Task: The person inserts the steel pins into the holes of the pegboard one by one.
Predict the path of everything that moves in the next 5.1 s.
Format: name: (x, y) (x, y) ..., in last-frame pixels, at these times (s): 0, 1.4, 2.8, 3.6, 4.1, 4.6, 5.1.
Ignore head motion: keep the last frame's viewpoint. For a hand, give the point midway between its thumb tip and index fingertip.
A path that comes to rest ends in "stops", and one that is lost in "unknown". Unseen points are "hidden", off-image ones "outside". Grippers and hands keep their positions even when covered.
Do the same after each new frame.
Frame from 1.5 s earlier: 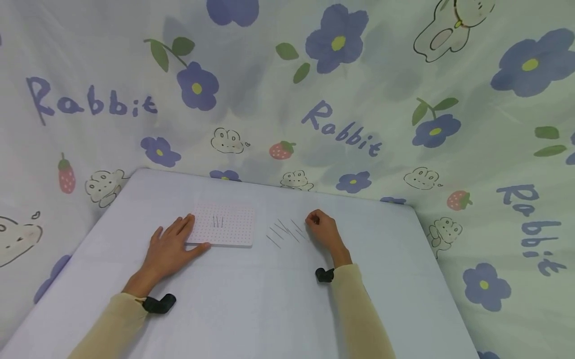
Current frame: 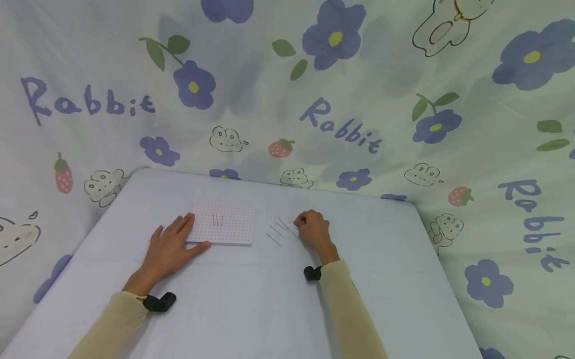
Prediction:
thin steel pin: (294, 222) (295, 220) hidden hidden hidden (229, 217) (226, 221)
right hand: (287, 224) (287, 221) (249, 211) (234, 212) (223, 215) (219, 217) (216, 219)

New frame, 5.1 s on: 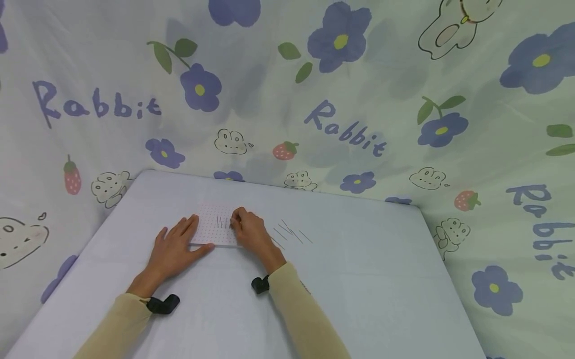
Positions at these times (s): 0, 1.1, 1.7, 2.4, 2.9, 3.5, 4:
right hand: (220, 221) (220, 225) (223, 227) (255, 216) (287, 219) (301, 221) (300, 227)

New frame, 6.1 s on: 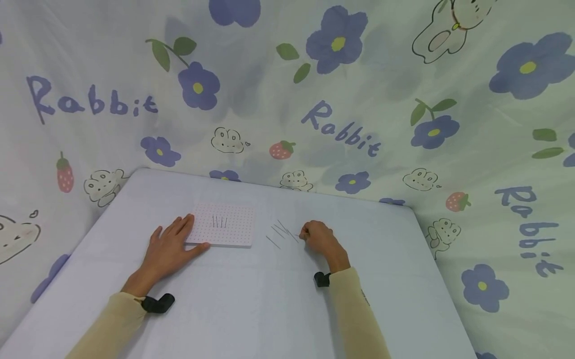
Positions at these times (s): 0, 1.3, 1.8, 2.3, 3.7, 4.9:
thin steel pin: (299, 235) (298, 236) (298, 237) (290, 231) (240, 225) (232, 226)
right hand: (293, 239) (294, 240) (294, 241) (284, 231) (233, 221) (224, 227)

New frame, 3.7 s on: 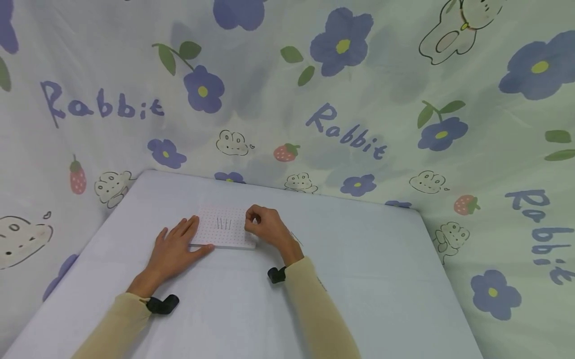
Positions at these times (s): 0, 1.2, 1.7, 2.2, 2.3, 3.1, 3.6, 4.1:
right hand: (237, 223) (228, 229) (234, 227) (259, 223) (264, 224) (289, 238) stops

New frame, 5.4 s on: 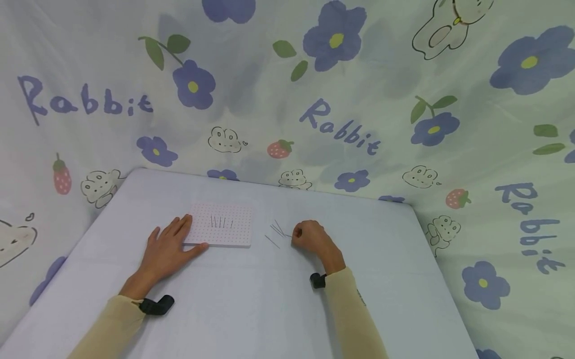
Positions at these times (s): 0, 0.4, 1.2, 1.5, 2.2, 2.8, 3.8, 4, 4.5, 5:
thin steel pin: (288, 235) (284, 233) (257, 220) (250, 219) (245, 216) (240, 216) (236, 217) stops
right hand: (287, 240) (283, 238) (255, 227) (247, 226) (238, 224) (232, 219) (226, 222) (226, 222) (228, 222) (235, 219)

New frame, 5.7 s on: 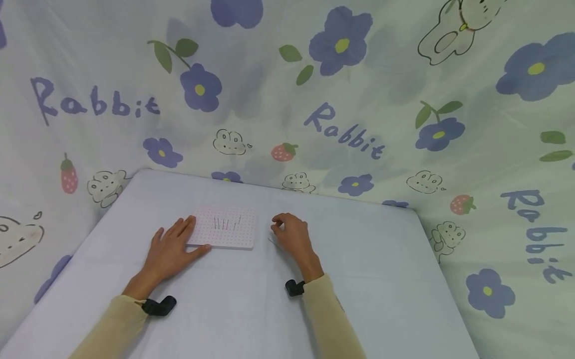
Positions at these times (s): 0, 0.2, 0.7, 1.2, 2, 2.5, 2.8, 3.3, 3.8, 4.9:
thin steel pin: hidden hidden (282, 228) (282, 228) (280, 227) (282, 228) (283, 228) (279, 224) (270, 211) (252, 216)
right hand: (262, 225) (270, 226) (275, 230) (274, 230) (274, 232) (277, 235) (277, 233) (273, 228) (261, 217) (243, 217)

